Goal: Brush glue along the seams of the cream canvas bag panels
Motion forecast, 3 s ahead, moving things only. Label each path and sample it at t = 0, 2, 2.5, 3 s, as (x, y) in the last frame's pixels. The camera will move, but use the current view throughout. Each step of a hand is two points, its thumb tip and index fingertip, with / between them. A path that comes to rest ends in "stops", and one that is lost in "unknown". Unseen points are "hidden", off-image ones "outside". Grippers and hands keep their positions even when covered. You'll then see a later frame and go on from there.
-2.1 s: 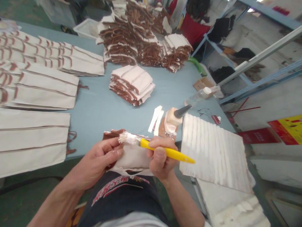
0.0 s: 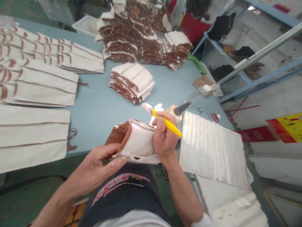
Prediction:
yellow-handled glue brush: (161, 120) hidden (171, 129) (151, 122)
cream canvas bag panel with brown trim: (136, 142) (140, 153) (135, 136) (121, 116)
left hand: (128, 159)/(131, 161) (124, 130)/(125, 128) (126, 126)/(125, 119) (117, 122)/(111, 134)

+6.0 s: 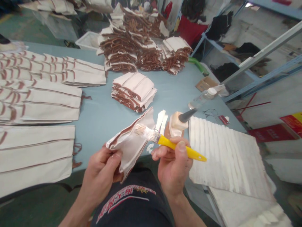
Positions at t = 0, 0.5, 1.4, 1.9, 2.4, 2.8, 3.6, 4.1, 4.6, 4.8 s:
yellow-handled glue brush: (168, 143) (165, 148) (167, 163) (157, 158) (140, 162) (146, 154) (174, 156) (150, 163) (183, 146) (176, 151)
cream canvas bag panel with brown trim: (132, 144) (122, 142) (125, 148) (125, 151) (123, 158) (123, 159) (130, 164) (127, 162) (108, 149) (102, 147)
left hand: (121, 150)/(120, 159) (118, 161)/(123, 172) (120, 165)/(122, 180) (123, 168)/(125, 182) (123, 175)/(127, 187) (124, 177)/(127, 188) (122, 173)/(119, 168) (124, 176)/(119, 162) (97, 153)/(106, 143) (91, 149)/(98, 143)
right hand: (181, 140)/(170, 144) (170, 139)/(161, 145) (169, 150)/(161, 163) (148, 151)/(152, 167) (133, 154)/(144, 170) (140, 148)/(148, 161) (182, 148)/(171, 155) (161, 149)/(152, 159) (187, 145)/(175, 141) (173, 151)/(164, 148)

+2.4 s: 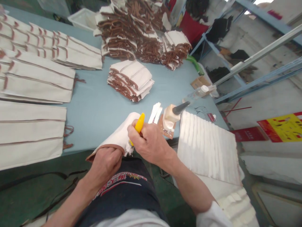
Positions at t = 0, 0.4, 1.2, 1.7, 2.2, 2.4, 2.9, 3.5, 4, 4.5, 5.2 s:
yellow-handled glue brush: (135, 133) (141, 128) (167, 130) (145, 135) (175, 122) (169, 126) (141, 115) (119, 113) (86, 100) (89, 93) (102, 46)
cream canvas bag panel with brown trim: (118, 136) (118, 138) (127, 139) (123, 135) (101, 123) (95, 120) (96, 122) (79, 115) (19, 98) (37, 87) (71, 45)
left hand: (117, 151)/(120, 162) (118, 153)/(121, 163) (118, 146)/(114, 143) (120, 146)/(115, 137) (94, 126)/(102, 119) (87, 122)/(94, 118) (84, 127)/(94, 128) (70, 118)/(82, 119) (24, 102)/(40, 103) (35, 95)/(48, 90) (80, 109)/(82, 111)
right hand: (130, 126)/(139, 139) (137, 122)/(142, 134) (174, 122)/(164, 131) (156, 123)/(147, 134) (178, 121)/(169, 119) (166, 126)/(158, 124) (128, 120)/(131, 114) (111, 117)/(108, 115) (80, 103)/(75, 104) (84, 95)/(78, 95) (95, 51)/(94, 51)

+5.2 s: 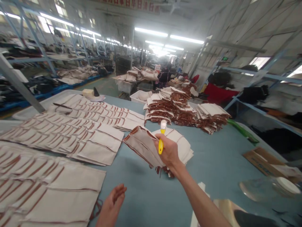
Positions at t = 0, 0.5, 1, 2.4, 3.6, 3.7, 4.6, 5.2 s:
yellow-handled glue brush: (162, 137) (152, 115) (148, 112) (144, 109) (165, 118) (177, 128) (184, 143) (191, 146)
cream canvas bag panel with brown trim: (145, 147) (137, 124) (139, 121) stops
cream canvas bag panel with brown trim: (179, 144) (179, 144) (179, 144) (179, 144) (179, 144) (179, 144) (169, 136) (173, 139)
right hand: (156, 141)/(154, 139) (146, 115)/(147, 116) (144, 114)/(144, 115) (144, 112)/(143, 112) (161, 122)/(159, 124) (171, 132)/(169, 133) (178, 146)/(178, 146) (183, 146)/(185, 150)

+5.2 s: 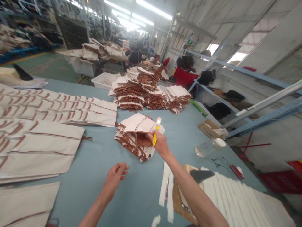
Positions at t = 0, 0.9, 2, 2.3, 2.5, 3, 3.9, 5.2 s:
yellow-handled glue brush: (156, 132) (150, 138) hidden hidden hidden hidden hidden hidden
cream canvas bag panel with brown trim: (141, 128) (133, 176) outside outside outside outside outside (111, 223)
left hand: (128, 163)/(127, 165) (143, 180)/(140, 191) outside unknown
right hand: (149, 133)/(151, 137) (138, 140)/(143, 143) unknown

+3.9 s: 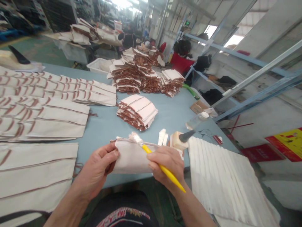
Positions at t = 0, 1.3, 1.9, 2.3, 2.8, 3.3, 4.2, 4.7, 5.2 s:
yellow-handled glue brush: (153, 157) (135, 191) (148, 156) (137, 167) (151, 175) (135, 177) (136, 156) (142, 159) (128, 149)
cream canvas bag panel with brown trim: (133, 157) (119, 150) (116, 152) (115, 154) (115, 159) (130, 160) (120, 178) (115, 168) (128, 175)
left hand: (126, 154)/(125, 149) (110, 173)/(114, 181) (113, 171)/(119, 178) (114, 172)/(120, 178) (113, 167)/(117, 168) (123, 162)/(124, 158) (111, 170)/(114, 178) (117, 170)/(115, 163) (122, 172)/(122, 173)
right hand: (149, 164)/(143, 161) (129, 204)/(129, 196) (152, 146)/(146, 158) (136, 159)/(134, 171) (156, 169)/(147, 178) (136, 173)/(129, 176) (135, 157)/(130, 156) (147, 157)/(139, 160) (126, 148)/(123, 155)

